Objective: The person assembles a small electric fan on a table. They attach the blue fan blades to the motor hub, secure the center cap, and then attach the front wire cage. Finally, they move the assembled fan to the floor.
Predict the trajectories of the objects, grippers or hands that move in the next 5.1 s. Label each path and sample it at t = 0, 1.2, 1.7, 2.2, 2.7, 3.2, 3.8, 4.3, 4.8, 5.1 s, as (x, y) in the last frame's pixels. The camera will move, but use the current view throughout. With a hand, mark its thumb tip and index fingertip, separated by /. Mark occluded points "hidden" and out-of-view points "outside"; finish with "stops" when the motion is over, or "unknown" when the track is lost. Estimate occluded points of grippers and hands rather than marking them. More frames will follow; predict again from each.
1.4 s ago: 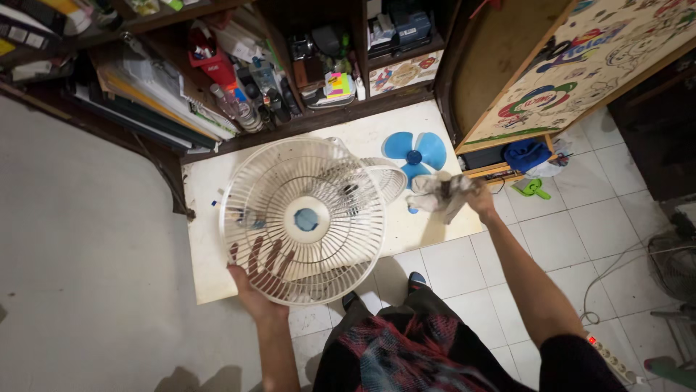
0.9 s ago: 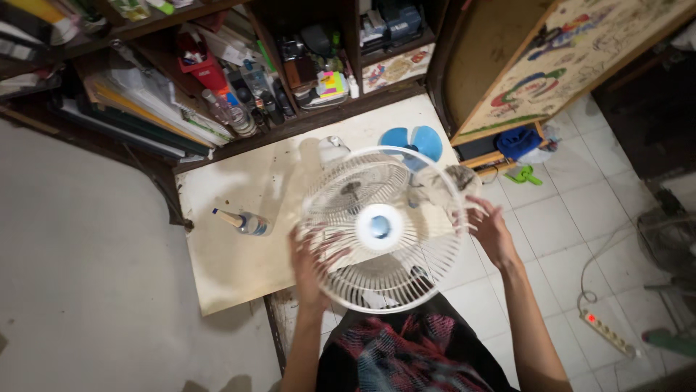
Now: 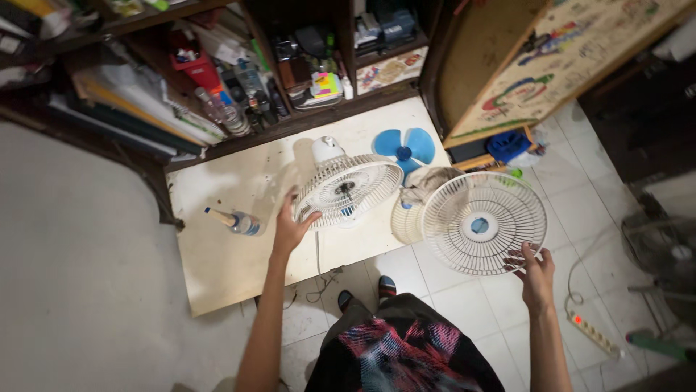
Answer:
white front fan grille: (482, 224) (422, 218) (389, 212) (370, 154) (342, 157) stops
dirty grey cloth: (433, 185) (433, 185) (433, 185) (433, 185) (433, 185) (437, 197) (463, 176) (337, 253) (321, 268) (321, 210)
white fan body with rear grille: (345, 188) (287, 171) (285, 191) (289, 193) (289, 193) (289, 193) (289, 193) (289, 193) (289, 193) (286, 199)
left hand: (318, 211)/(294, 189) (230, 174)/(234, 173) (230, 212)/(223, 201) (291, 350)/(292, 348) (302, 268)/(305, 255) (358, 275)/(355, 262) (345, 273)/(344, 260) (345, 257)/(346, 256) (261, 260)/(254, 242) (255, 202)/(261, 180)
right hand: (525, 244)/(525, 246) (459, 243)/(461, 244) (428, 220)/(433, 216) (397, 164)/(405, 166) (398, 184)/(418, 173) (434, 201)/(460, 187) (474, 177)/(482, 174) (353, 247)/(355, 236) (344, 250)/(349, 247) (325, 212)/(334, 194)

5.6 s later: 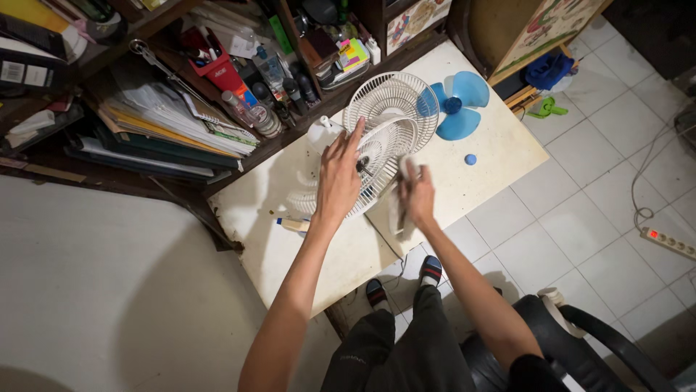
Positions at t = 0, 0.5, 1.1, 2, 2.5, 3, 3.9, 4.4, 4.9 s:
dirty grey cloth: (402, 196) (386, 204) (365, 201) (350, 172) (331, 169) (310, 149) (293, 150) (352, 175) (370, 151)
white fan body with rear grille: (361, 164) (361, 165) (363, 164) (352, 148) (343, 129) (337, 122) (334, 123) (332, 126) (335, 130)
left hand: (349, 163)/(358, 117) (353, 160)/(357, 116) (354, 154)/(353, 108) (333, 110)/(325, 65) (306, 92)/(294, 52) (290, 76)/(283, 38) (284, 83)/(275, 48) (284, 82)/(270, 48) (296, 86)/(282, 52)
right hand: (403, 189)/(402, 179) (394, 178)/(397, 175) (368, 193)/(366, 181) (349, 161)/(350, 129) (322, 146)/(323, 121) (306, 143)/(307, 128) (288, 134)/(292, 137) (347, 181)/(341, 169) (361, 158)/(354, 146)

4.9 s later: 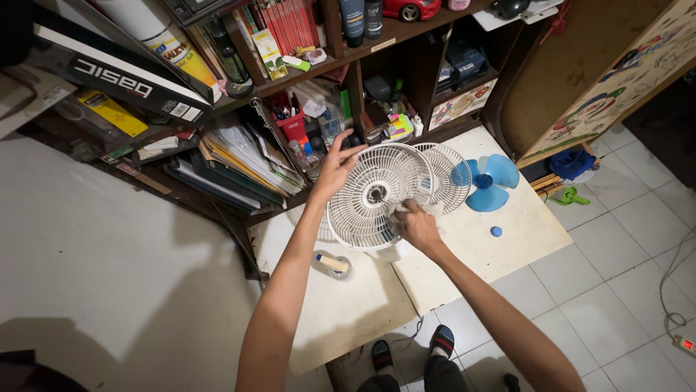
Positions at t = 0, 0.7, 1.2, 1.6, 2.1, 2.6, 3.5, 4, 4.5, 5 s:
dirty grey cloth: (407, 217) (384, 244) (413, 246) (422, 258) (481, 300) (574, 289) (573, 271) (528, 234) (500, 241) (496, 275)
white fan body with rear grille: (377, 195) (391, 204) (397, 208) (399, 212) (410, 221) stops
small blue center cap: (496, 231) (496, 231) (496, 231) (496, 231) (496, 231) (496, 231) (524, 237) (513, 226) (509, 235) (506, 245)
left hand: (358, 156)/(353, 131) (387, 167)/(381, 137) (398, 173)/(394, 143) (401, 185)/(403, 158) (473, 293)/(467, 281) (490, 252)/(482, 243) (529, 244)/(524, 231) (519, 234)/(510, 216) (496, 256)/(489, 229) (506, 258)/(501, 231)
right hand: (399, 221)/(394, 210) (379, 244)/(380, 237) (417, 237)/(414, 220) (435, 249)/(436, 233) (495, 287)/(498, 280) (592, 283)/(594, 278) (578, 264)/(585, 254) (531, 238)/(520, 219) (520, 271)/(500, 250) (511, 247)/(501, 241)

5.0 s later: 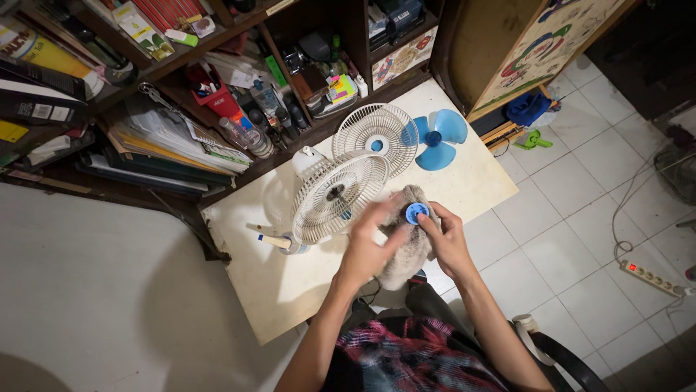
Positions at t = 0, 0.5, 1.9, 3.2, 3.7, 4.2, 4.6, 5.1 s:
dirty grey cloth: (405, 245) (404, 252) (389, 245) (428, 233) (454, 203) (422, 216) (431, 221) (440, 217)
small blue center cap: (416, 213) (408, 222) (396, 231) (450, 222) (462, 201) (500, 190) (476, 202) (473, 206)
left hand: (403, 232)/(397, 204) (384, 239)/(385, 218) (377, 238)/(379, 225) (434, 217)/(438, 212) (462, 195)/(465, 185) (420, 203)/(415, 189) (422, 205)/(424, 201) (437, 199)/(437, 192)
right hand: (418, 216)/(413, 209) (409, 224)/(405, 212) (392, 249)/(396, 226) (453, 236)/(457, 214) (471, 211)/(479, 191) (500, 187)/(506, 184) (473, 196)/(472, 189) (472, 209)/(484, 203)

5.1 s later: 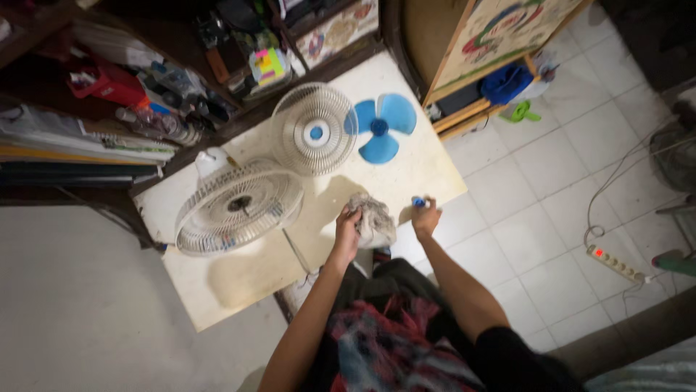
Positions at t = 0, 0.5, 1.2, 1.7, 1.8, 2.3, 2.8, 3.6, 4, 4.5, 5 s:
dirty grey cloth: (372, 221) (378, 218) (438, 166) (433, 173) stops
blue fan blades: (378, 126) (378, 126) (378, 126) (378, 126) (381, 130) (411, 103) (284, 249) (270, 242) (283, 235) (343, 236) (334, 234)
small blue center cap: (418, 201) (414, 191) (403, 180) stops
left hand: (359, 210)/(362, 200) (365, 207)/(366, 201) (355, 225)/(357, 215) (307, 319)/(309, 313) (296, 328)/(302, 324) (292, 276)/(293, 265) (216, 298)/(205, 286) (209, 302)/(206, 298) (227, 278)/(225, 270) (256, 221)/(257, 222) (251, 223)/(254, 223)
right hand: (414, 206)/(427, 200) (416, 201)/(421, 191) (431, 183)/(449, 162) (394, 153)/(406, 142) (391, 150)/(402, 155) (429, 138)/(430, 141) (327, 240)/(325, 241) (303, 235)/(294, 221) (317, 226)/(315, 223) (369, 240)/(369, 238) (361, 239)/(357, 234)

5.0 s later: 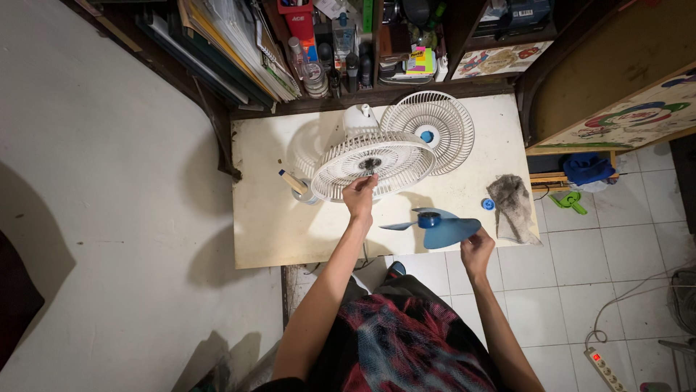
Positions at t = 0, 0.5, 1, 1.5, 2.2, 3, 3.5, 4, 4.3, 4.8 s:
blue fan blades: (428, 220) (419, 214) (400, 204) (383, 201) (381, 197) (376, 185) (375, 181) (373, 180) stops
left hand: (376, 177)/(375, 179) (358, 182)/(365, 190) (343, 208)/(349, 197) (340, 222)/(339, 211) (338, 210)/(336, 203) (337, 196)/(334, 189) (337, 199)/(330, 193) (356, 191)/(345, 180) stops
right hand: (463, 233)/(461, 227) (453, 224)/(451, 220) (437, 208)/(437, 198) (421, 206)/(422, 191) (421, 204)/(423, 196) (414, 191)/(415, 185) (409, 184)/(414, 177) (409, 180)/(414, 174) stops

